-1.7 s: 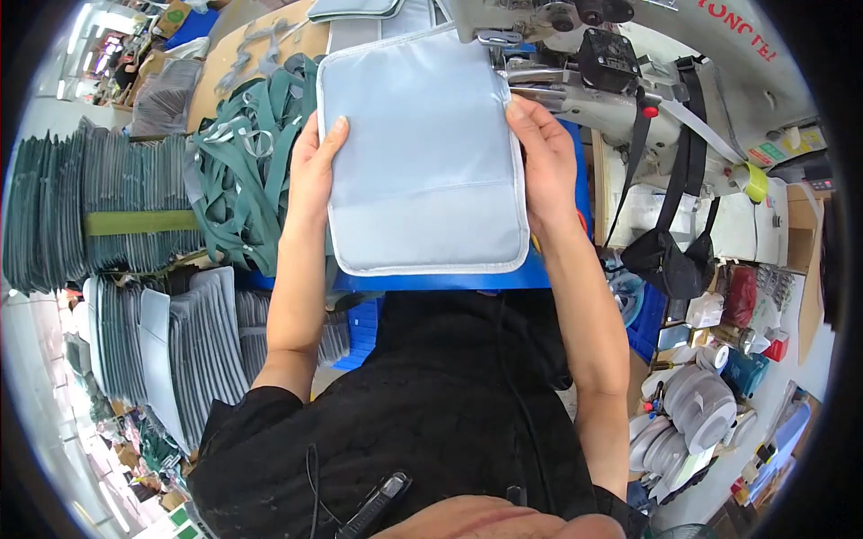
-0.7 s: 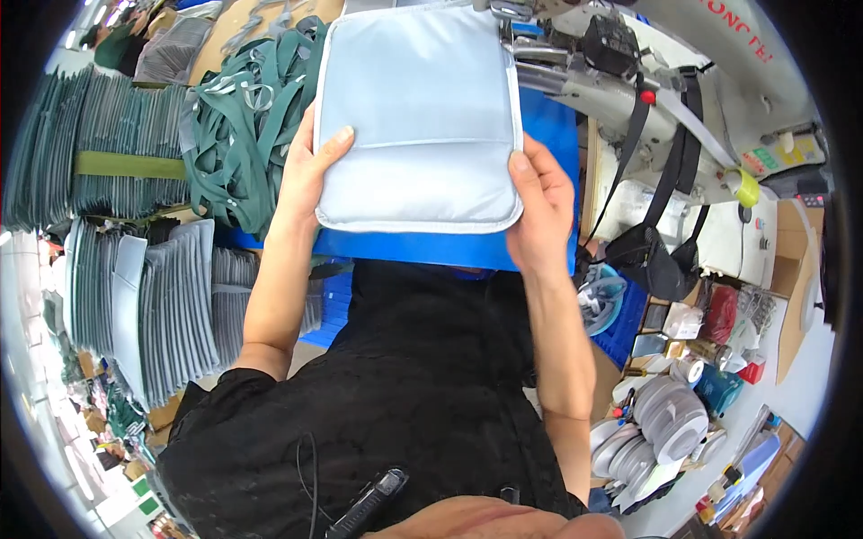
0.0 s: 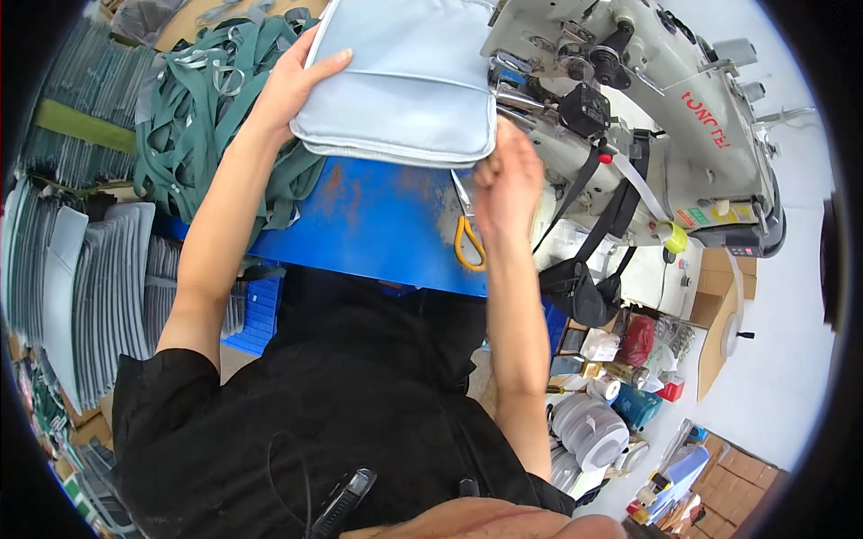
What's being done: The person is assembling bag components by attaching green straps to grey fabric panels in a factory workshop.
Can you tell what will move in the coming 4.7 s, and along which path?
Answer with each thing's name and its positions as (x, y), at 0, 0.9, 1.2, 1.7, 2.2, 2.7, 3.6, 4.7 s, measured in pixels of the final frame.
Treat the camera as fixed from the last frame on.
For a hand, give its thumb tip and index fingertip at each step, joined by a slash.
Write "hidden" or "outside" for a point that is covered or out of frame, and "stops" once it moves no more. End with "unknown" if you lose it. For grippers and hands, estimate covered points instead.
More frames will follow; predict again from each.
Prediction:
grey padded pouch with bound edges: (402, 78) (324, 92) (306, 112) (304, 128) (338, 188) (364, 217) (359, 208) (351, 235)
scissors with yellow and red handles: (467, 226) (467, 226) (471, 218) (439, 197) (460, 234) (466, 260) stops
left hand: (350, 51)/(345, 27) (271, 112)/(255, 82) (263, 144)/(237, 111) (273, 153)/(238, 118) (273, 199)/(314, 162) (294, 183)/(321, 167) (273, 165)/(289, 151) (249, 188)/(279, 176)
right hand: (506, 129)/(493, 119) (745, 252)/(744, 245) (479, 243)/(495, 211) (413, 212)/(437, 184) (454, 246)/(479, 231) (464, 218)/(464, 201) (450, 227)/(456, 217) (504, 245)/(475, 226)

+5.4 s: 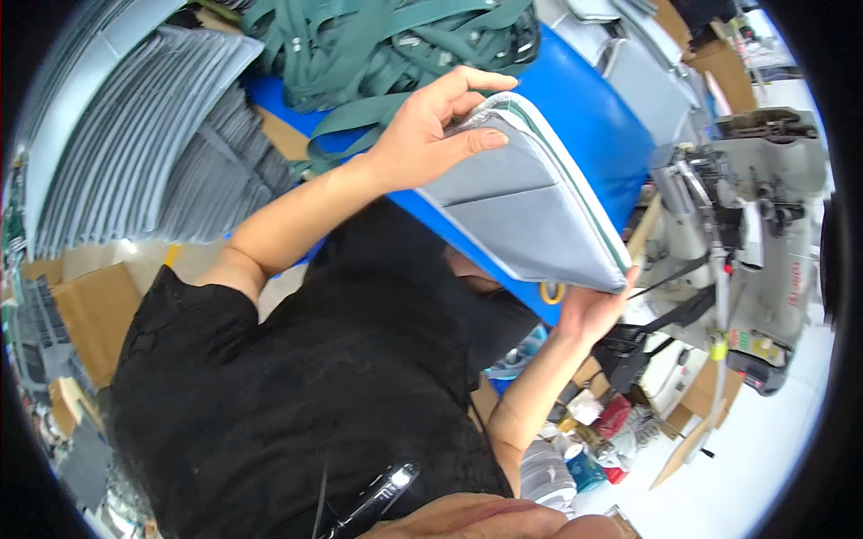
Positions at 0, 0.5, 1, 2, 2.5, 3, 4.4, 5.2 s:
grey padded pouch with bound edges: (529, 199) (619, 235) (608, 238) (568, 162) (579, 223) (567, 197) (582, 21) (554, 5)
left hand: (500, 144)/(510, 87) (604, 200)/(655, 176) (567, 96)/(549, 92) (497, 15)/(510, 23) (533, 155)/(571, 123) (521, 138)/(546, 79) (574, 34)/(544, 9) (567, 46)/(528, 19)
right hand: (637, 273)/(619, 247) (621, 253)/(662, 234) (636, 264)/(641, 251) (553, 233)/(599, 210) (580, 259)/(622, 242) (614, 272)/(652, 251) (545, 267)/(574, 257) (539, 269)/(568, 256)

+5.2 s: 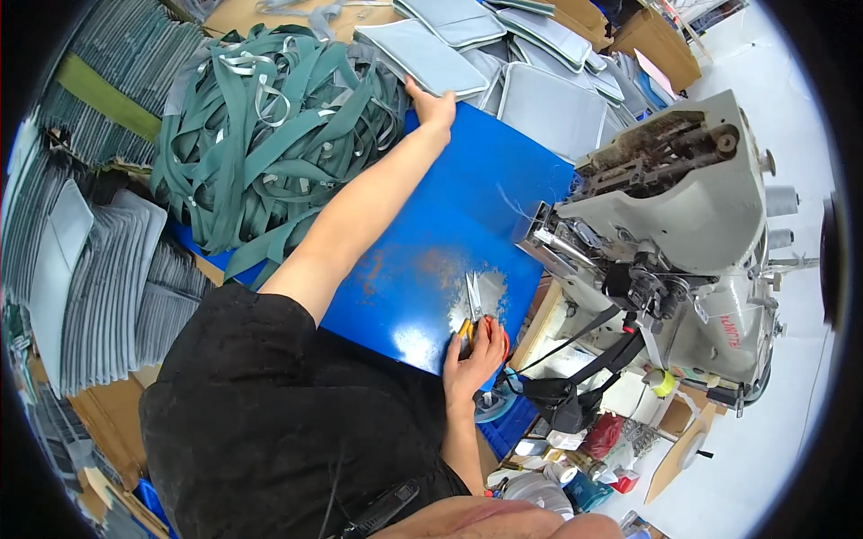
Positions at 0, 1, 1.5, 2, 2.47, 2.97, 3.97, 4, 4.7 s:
scissors with yellow and red handles: (476, 318) (476, 318) (469, 323) (468, 324) (467, 306) (471, 299) (466, 307) stops
green strap: hidden hidden hidden hidden hidden hidden (431, 272) (433, 267) (438, 232)
left hand: (451, 94)/(408, 78) (464, 94)/(445, 76) (451, 246)/(460, 234) (422, 264)/(428, 257) (411, 244)/(409, 236) (173, 109)/(162, 108) unknown
right hand: (458, 338)/(484, 320) (460, 339)/(485, 321) (460, 349)/(490, 323) (448, 349)/(472, 311) (455, 341)/(471, 319) (458, 337)/(469, 318) (414, 281)/(439, 219) (415, 283)/(434, 228) (406, 211)/(376, 199)

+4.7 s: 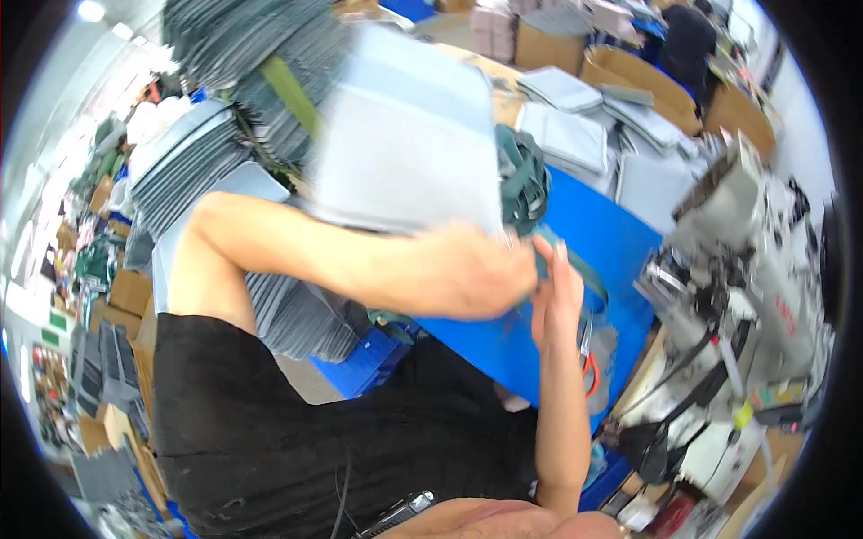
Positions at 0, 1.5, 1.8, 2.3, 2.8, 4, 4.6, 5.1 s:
green strap: (580, 267) (597, 250) (584, 321) (583, 306) (577, 314) (607, 295) hidden hidden
grey fabric panel with mesh pocket: (407, 135) (517, 337) (526, 353) (532, 344) (543, 342) (546, 317) (570, 280) (573, 277)
left hand: (493, 278)/(496, 263) (548, 348)/(567, 314) (561, 317)/(565, 295) (559, 279)/(561, 274) (543, 291)/(546, 276) (604, 259)/(598, 246) (641, 227)/(670, 222) (654, 218)/(674, 214)
right hand: (561, 246)/(535, 240) (553, 332)/(555, 336) (573, 355)/(583, 363) (577, 356)/(587, 356) (579, 365)/(587, 353) (590, 338)/(590, 340) (635, 289)/(625, 285) (639, 285)/(631, 281)

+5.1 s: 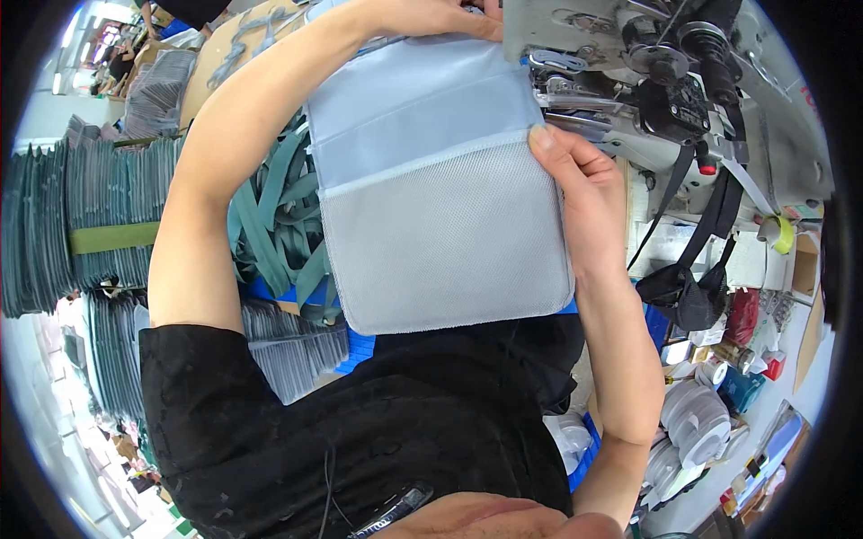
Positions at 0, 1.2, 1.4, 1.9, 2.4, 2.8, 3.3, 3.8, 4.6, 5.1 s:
green strap: hidden (513, 227) (517, 248) (524, 251) (542, 217) (523, 234) (504, 249) (513, 242) (521, 253) (524, 254)
grey fabric panel with mesh pocket: (438, 178) (427, 110) (428, 114) (432, 118) (464, 104) (456, 117) (456, 117) (447, 115) (446, 130) (447, 124)
left hand: (502, 26)/(530, 2) (472, 215)/(519, 191) (481, 221)/(517, 197) (482, 220)/(524, 198) (484, 197)/(526, 166) (468, 197)/(495, 160) (480, 188)/(505, 146) (493, 179)/(516, 137) (537, 209)/(562, 164) (534, 208)/(558, 179)
right hand: (535, 132)/(525, 128) (566, 153)/(549, 150) (573, 171)/(553, 173) (575, 188)/(561, 188) (589, 169)/(581, 149) (562, 214)/(562, 196) (542, 277)/(547, 256) (549, 259)/(551, 232) (557, 182)/(544, 159) (556, 187)/(542, 165)

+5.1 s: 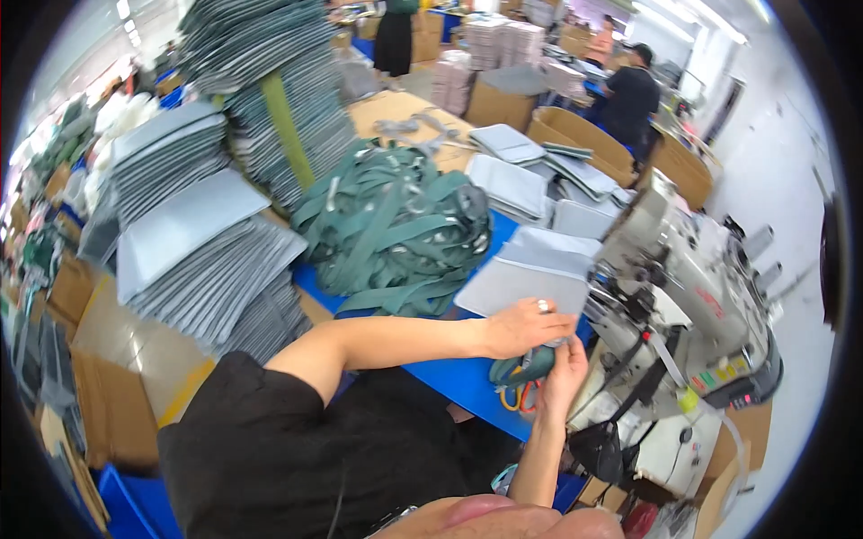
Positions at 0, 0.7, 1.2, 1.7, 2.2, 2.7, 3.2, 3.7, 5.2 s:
green strap: (526, 367) (530, 359) (531, 362) (548, 326) (553, 319) (568, 302) (524, 360) (544, 318) (501, 394)
grey fabric panel with mesh pocket: (534, 278) (543, 287) (538, 266) (563, 238) (506, 210) (543, 296) (529, 276) (570, 267) (517, 310)
left hand: (549, 340)/(569, 330) (505, 317)/(545, 316) (505, 304)/(556, 324) (546, 263)/(575, 279) (557, 288)/(559, 275) (547, 345)/(571, 307) (513, 311)/(559, 322) (549, 266)/(576, 279) (470, 345)/(523, 363)
right hand: (563, 337)/(560, 325) (555, 334)/(558, 320) (552, 337)/(555, 324) (564, 305)/(566, 291) (567, 304)/(568, 292) (560, 310)/(562, 296) (551, 337)/(554, 321) (566, 301)/(566, 290) (536, 370)/(546, 350)

